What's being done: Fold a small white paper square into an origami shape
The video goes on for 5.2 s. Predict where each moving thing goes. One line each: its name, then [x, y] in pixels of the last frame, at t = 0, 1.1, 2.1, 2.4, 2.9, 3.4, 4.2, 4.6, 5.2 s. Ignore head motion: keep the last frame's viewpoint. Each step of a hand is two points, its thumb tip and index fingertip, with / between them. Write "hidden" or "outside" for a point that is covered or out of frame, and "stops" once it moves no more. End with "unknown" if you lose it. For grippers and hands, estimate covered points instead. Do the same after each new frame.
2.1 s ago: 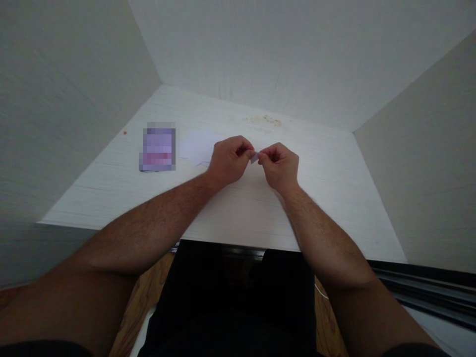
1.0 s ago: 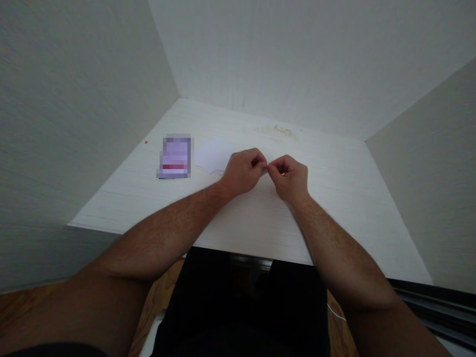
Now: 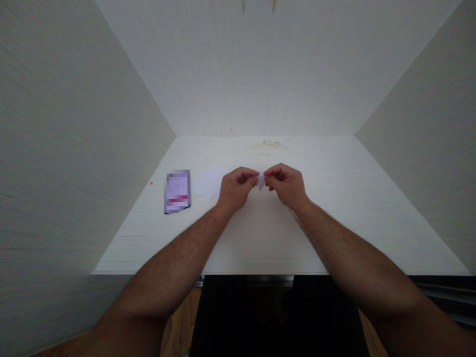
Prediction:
right hand: [265, 177]/[265, 176] [262, 178]/[261, 172] [264, 178]/[262, 175] [262, 180]/[260, 176] [262, 182]/[258, 178] [260, 185]/[260, 179] [267, 184]/[261, 184] [263, 187]/[262, 186] [261, 188]/[260, 187]

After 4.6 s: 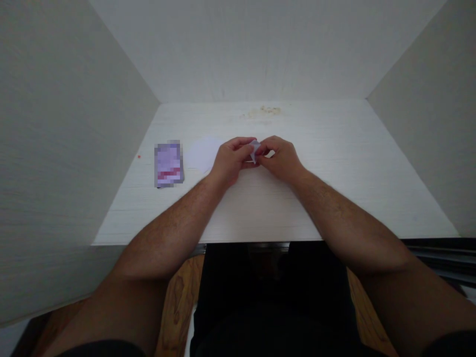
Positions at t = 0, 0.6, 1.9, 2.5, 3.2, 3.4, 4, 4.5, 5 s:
left hand: [256, 149]/[256, 142] [257, 151]/[259, 143] [261, 154]/[260, 142] [257, 158]/[258, 138] [254, 158]/[259, 142] [253, 158]/[260, 144] [256, 156]/[262, 143] [258, 157]/[261, 142] [257, 156]/[266, 143]
right hand: [259, 157]/[257, 157] [257, 159]/[256, 158] [258, 158]/[259, 158] [258, 154]/[259, 156] [265, 143]/[268, 143] [262, 145]/[266, 146] [263, 147]/[265, 145] stops

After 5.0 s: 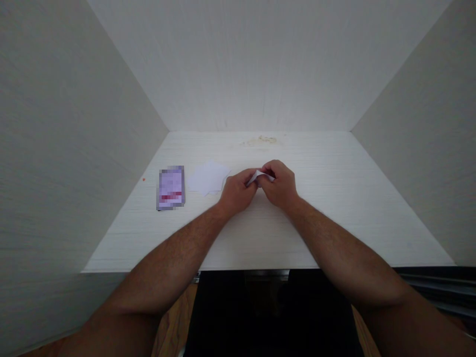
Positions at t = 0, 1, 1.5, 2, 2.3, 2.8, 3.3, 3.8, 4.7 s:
small folded white paper: [259, 175] [252, 176] [254, 180] [254, 182] [254, 180] [253, 177] [252, 173] [251, 172] [249, 178]
left hand: [256, 182]/[265, 170] [246, 180]/[252, 170] [251, 183]/[259, 176] [251, 184]/[258, 176] [249, 182]/[255, 173] [248, 180]/[255, 169] [259, 183]/[255, 163] [254, 176]/[254, 165] [253, 186]/[255, 170]
right hand: [263, 176]/[263, 175] [262, 187]/[251, 183] [257, 190]/[254, 193] [257, 190]/[254, 192] [258, 186]/[256, 188] [260, 179]/[262, 180] [260, 177]/[267, 168] [257, 177]/[260, 167] [261, 183]/[263, 180]

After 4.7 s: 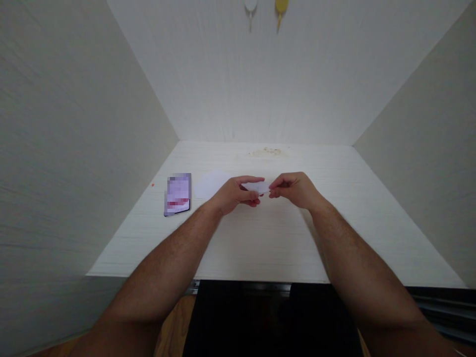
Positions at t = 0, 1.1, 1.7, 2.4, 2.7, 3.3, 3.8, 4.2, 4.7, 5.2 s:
left hand: [261, 195]/[263, 179] [259, 189]/[261, 178] [262, 190]/[262, 178] [262, 187]/[263, 176] [262, 186]/[261, 172] [263, 186]/[261, 173] [262, 184]/[260, 173] [263, 183]/[259, 180] [264, 188]/[259, 185] [266, 186]/[262, 186]
right hand: [269, 193]/[271, 189] [268, 188]/[274, 186] [267, 187]/[267, 181] [268, 185]/[269, 183] stops

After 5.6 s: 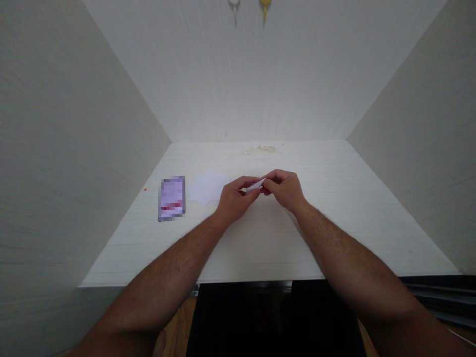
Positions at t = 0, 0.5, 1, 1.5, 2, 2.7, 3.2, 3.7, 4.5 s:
left hand: [260, 190]/[260, 181] [261, 189]/[263, 177] [256, 182]/[258, 177] [256, 183]/[259, 177] [254, 182]/[254, 181] [256, 182]/[254, 188] [263, 187]/[258, 186] [264, 195]/[257, 177] [255, 185]/[250, 173]

